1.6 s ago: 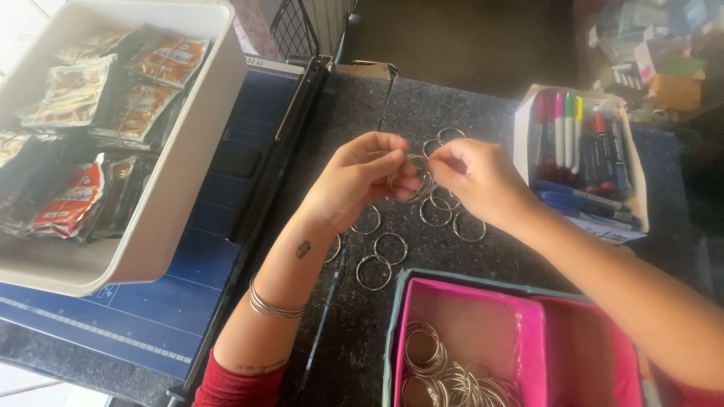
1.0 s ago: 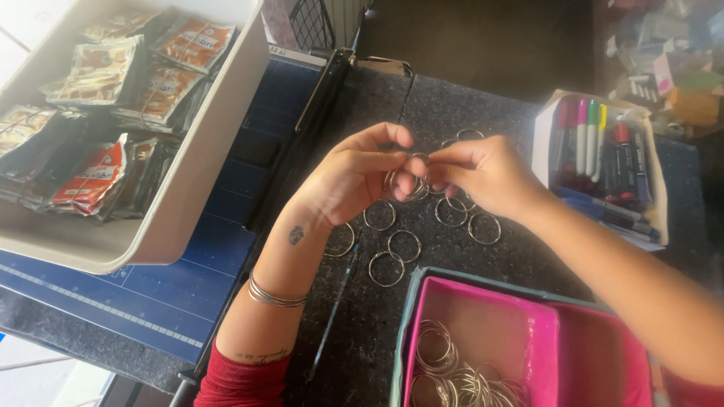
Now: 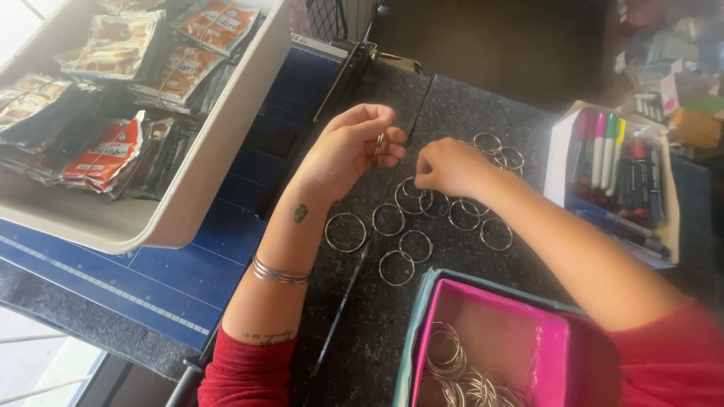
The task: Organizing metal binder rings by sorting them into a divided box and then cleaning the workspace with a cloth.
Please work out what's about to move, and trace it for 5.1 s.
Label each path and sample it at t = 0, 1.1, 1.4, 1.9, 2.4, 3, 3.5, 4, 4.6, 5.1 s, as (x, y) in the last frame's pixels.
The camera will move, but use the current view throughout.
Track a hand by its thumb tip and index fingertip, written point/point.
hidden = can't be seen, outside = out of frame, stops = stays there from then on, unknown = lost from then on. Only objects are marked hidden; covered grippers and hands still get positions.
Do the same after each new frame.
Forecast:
bunch of large binder rings: (379, 147) (399, 155) (371, 136) (380, 173) (380, 155) (373, 139) (376, 143) (379, 146) (409, 163) (465, 192)
large binder ring: (345, 232) (345, 232) (345, 232) (394, 186) hidden hidden hidden hidden hidden hidden
tangled cluster of binder rings: (496, 156) (496, 156) (496, 156) (496, 156) (496, 156) (496, 156) (474, 160) (471, 166) (520, 148) (493, 177)
left hand: (390, 117)/(394, 116) (405, 127)/(409, 110) (375, 104)/(378, 95) (408, 143)/(407, 143) (391, 129)/(398, 111) (379, 118)/(389, 102) (384, 118)/(394, 108) (386, 118)/(398, 111) (421, 128)/(437, 142) (466, 140)/(495, 170)
right hand: (411, 181)/(421, 178) (413, 132)/(408, 142) (353, 222)/(362, 212) (411, 174)/(416, 162) (421, 238)/(424, 229) (527, 149)/(527, 146) (506, 178)/(473, 184) (462, 193)/(467, 191) (555, 105)/(555, 118) (499, 173)/(510, 180)

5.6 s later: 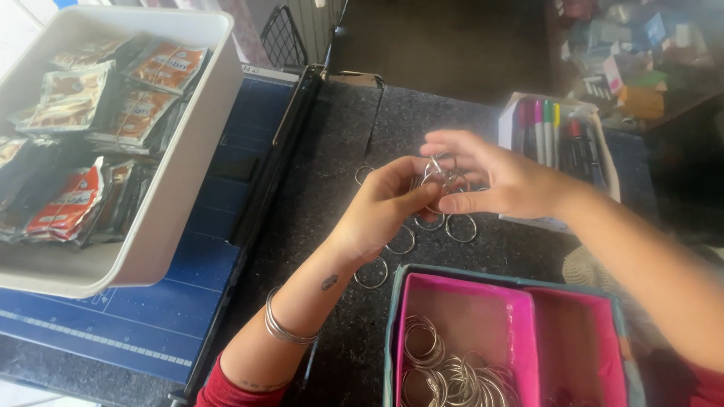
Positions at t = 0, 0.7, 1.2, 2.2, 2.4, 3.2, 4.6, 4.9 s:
bunch of large binder rings: (421, 190) (408, 177) (410, 193) (402, 194) (403, 194) (380, 170) (354, 149) (351, 149)
tangled cluster of binder rings: (441, 179) (435, 172) (437, 184) (430, 306) (428, 311) (431, 301) stops
left hand: (439, 188)/(446, 175) (432, 190)/(428, 177) (416, 196)/(416, 191) (446, 207)/(439, 203) (447, 206)/(440, 202) (400, 166)/(412, 167) (370, 145)/(381, 145) (369, 144)/(379, 144)
right hand: (439, 209)/(429, 139) (453, 175)/(444, 160) (443, 189)/(433, 173) (436, 305)/(435, 280) (438, 311)/(441, 289) (433, 313)/(438, 304) (396, 192)/(397, 196) (402, 196)/(407, 196)

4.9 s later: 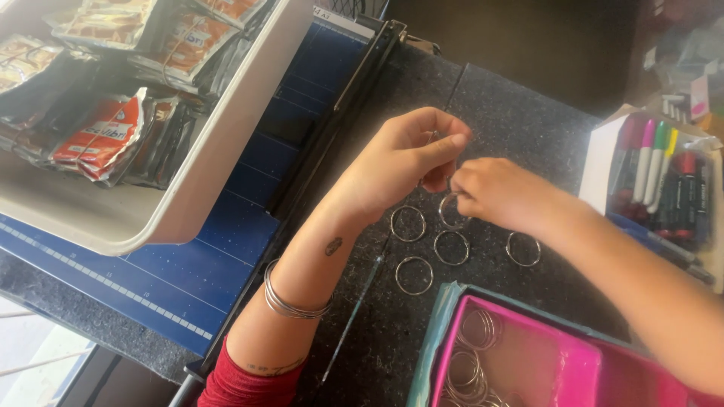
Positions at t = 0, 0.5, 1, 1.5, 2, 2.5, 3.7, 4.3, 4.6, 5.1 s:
bunch of large binder rings: (433, 140) (437, 141) (435, 140) (435, 139) (437, 141) (432, 137) (435, 178) (452, 173) (424, 164) (393, 139)
stack of medium binder rings: (455, 211) (456, 243) (455, 240) (459, 238) (464, 236) (464, 236) (465, 231) (470, 207) (471, 230) (467, 240)
medium binder ring: (414, 276) (414, 276) (414, 276) (415, 275) (444, 225) (410, 224) hidden hidden hidden hidden
left hand: (462, 140)/(467, 141) (472, 145)/(474, 144) (471, 144)/(472, 141) (473, 143)/(473, 144) (469, 145)/(471, 142) (468, 140)/(471, 136) (432, 101)/(457, 143) (453, 121)/(471, 160) (432, 109)/(437, 132) (413, 121)/(412, 131)
right hand: (462, 198)/(467, 198) (459, 228)/(461, 226) (461, 223)/(458, 224) (419, 268)/(430, 256) (444, 207)/(454, 217) (416, 202)/(425, 210) (472, 221)/(474, 224) (464, 188)/(479, 190) (460, 222)/(475, 224) (525, 239)/(530, 230)

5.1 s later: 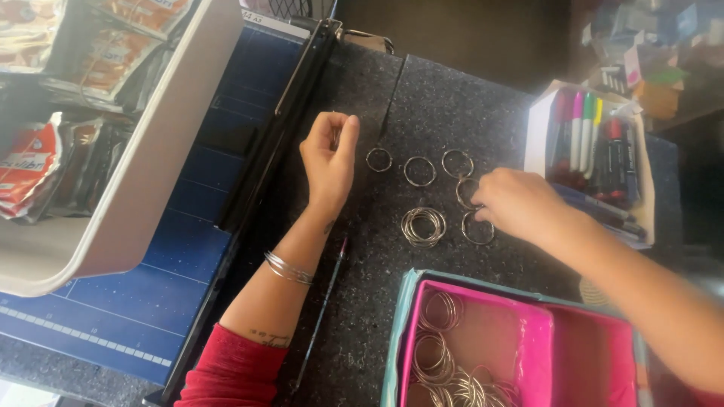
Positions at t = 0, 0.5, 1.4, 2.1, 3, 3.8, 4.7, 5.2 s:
bunch of large binder rings: (336, 138) (325, 140) (320, 141) (320, 137) (329, 131) (335, 129) (405, 174) (513, 329)
small stack of binder rings: hidden hidden (446, 165) (420, 179) stops
medium binder ring: (477, 227) (475, 189) hidden hidden hidden hidden hidden hidden
small binder ring: (379, 159) (379, 159) (379, 159) (379, 159) (379, 163) (569, 260) hidden hidden
pair of small binder rings: (507, 198) (507, 198) (507, 198) (506, 201) (384, 163) (573, 262) hidden hidden
left hand: (353, 118)/(354, 128) (340, 118)/(341, 134) (334, 117)/(337, 125) (334, 115)/(338, 124) (360, 144)/(360, 139) (355, 136)/(358, 135) (386, 172)/(411, 158) (507, 309)/(532, 300)
right hand: (478, 219)/(482, 209) (482, 203)/(490, 199) (447, 157)/(455, 148) (516, 196)/(509, 188) (388, 158)/(386, 156) (596, 243)/(604, 257) outside/(558, 386) (535, 351)/(507, 323)

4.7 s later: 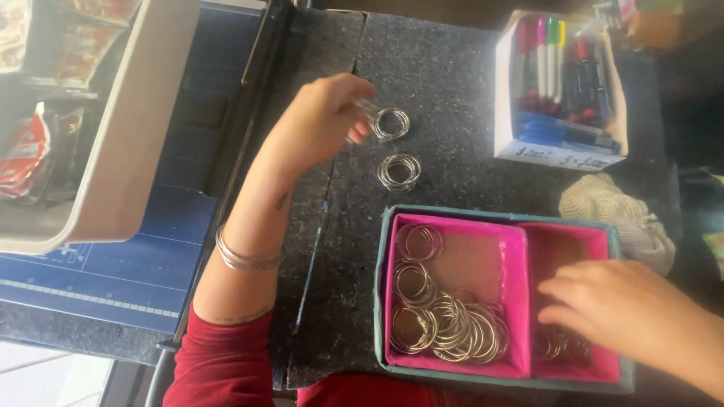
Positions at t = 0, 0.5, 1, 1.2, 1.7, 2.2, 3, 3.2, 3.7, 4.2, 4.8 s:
bunch of large binder rings: (368, 113) (485, 243) (495, 236) (493, 265) (466, 265) (478, 266) stops
stack of medium binder rings: (398, 172) (398, 172) (398, 172) (398, 172) (403, 171) (401, 170) (381, 153) (384, 154) (458, 165) (540, 247) (450, 271)
small stack of binder rings: (390, 123) (390, 123) (390, 123) (390, 123) (390, 123) (391, 123) (387, 146) (388, 149) (462, 163) (541, 246) (450, 271)
left hand: (348, 113)/(372, 99) (474, 222)/(498, 211) (478, 217)/(497, 202) (394, 121)/(404, 100) (382, 161)/(390, 154) (388, 164)/(384, 157) (393, 122)/(390, 127) (395, 134)/(388, 122) (461, 179)/(481, 138) (456, 292)/(466, 276) (401, 267)/(417, 275)
right hand: (544, 323)/(547, 302) (508, 260)/(483, 241) (509, 228)/(487, 214) (530, 257)/(502, 253) (500, 253)/(489, 259) (398, 114)/(403, 102) (392, 135)/(392, 129) (394, 134)/(392, 123) (462, 176)/(464, 166) (560, 247)/(544, 235) (470, 262)/(449, 262)

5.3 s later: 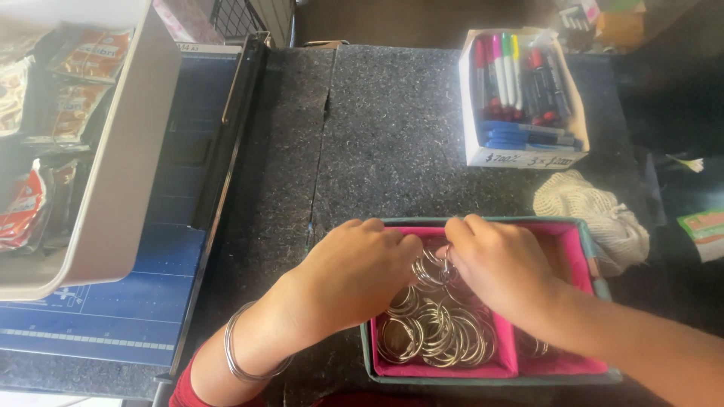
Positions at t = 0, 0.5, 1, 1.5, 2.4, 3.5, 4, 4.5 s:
teal and pink divided box: (489, 302) (489, 302) (484, 294) (395, 204) (417, 96) (424, 100) stops
cream knitted cloth: (593, 217) (593, 217) (593, 217) (593, 217) (593, 217) (419, 230) (526, 242) (606, 251)
bunch of large binder rings: (463, 273) (463, 273) (464, 266) (393, 176) hidden hidden hidden hidden
tangled cluster of binder rings: (400, 253) (400, 253) (391, 243) (335, 131) hidden hidden hidden hidden
stack of medium binder rings: (432, 266) (435, 265) (428, 254) (361, 156) hidden hidden hidden hidden
small stack of binder rings: (432, 266) (435, 265) (428, 254) (361, 156) hidden hidden hidden hidden
left hand: (409, 280)/(402, 259) (378, 284)/(348, 287) (368, 287)/(358, 289) (280, 150)/(297, 151) (394, 14)/(406, 12) (342, 269)/(351, 239) (374, 284)/(352, 229) (370, 283)/(350, 228)
right hand: (461, 250)/(460, 247) (601, 259)/(609, 236) (596, 285)/(619, 318) (506, 268)/(483, 225) (381, 170)/(400, 160) (417, 250)/(403, 238) (525, 267)/(500, 247) (598, 279)/(580, 254)

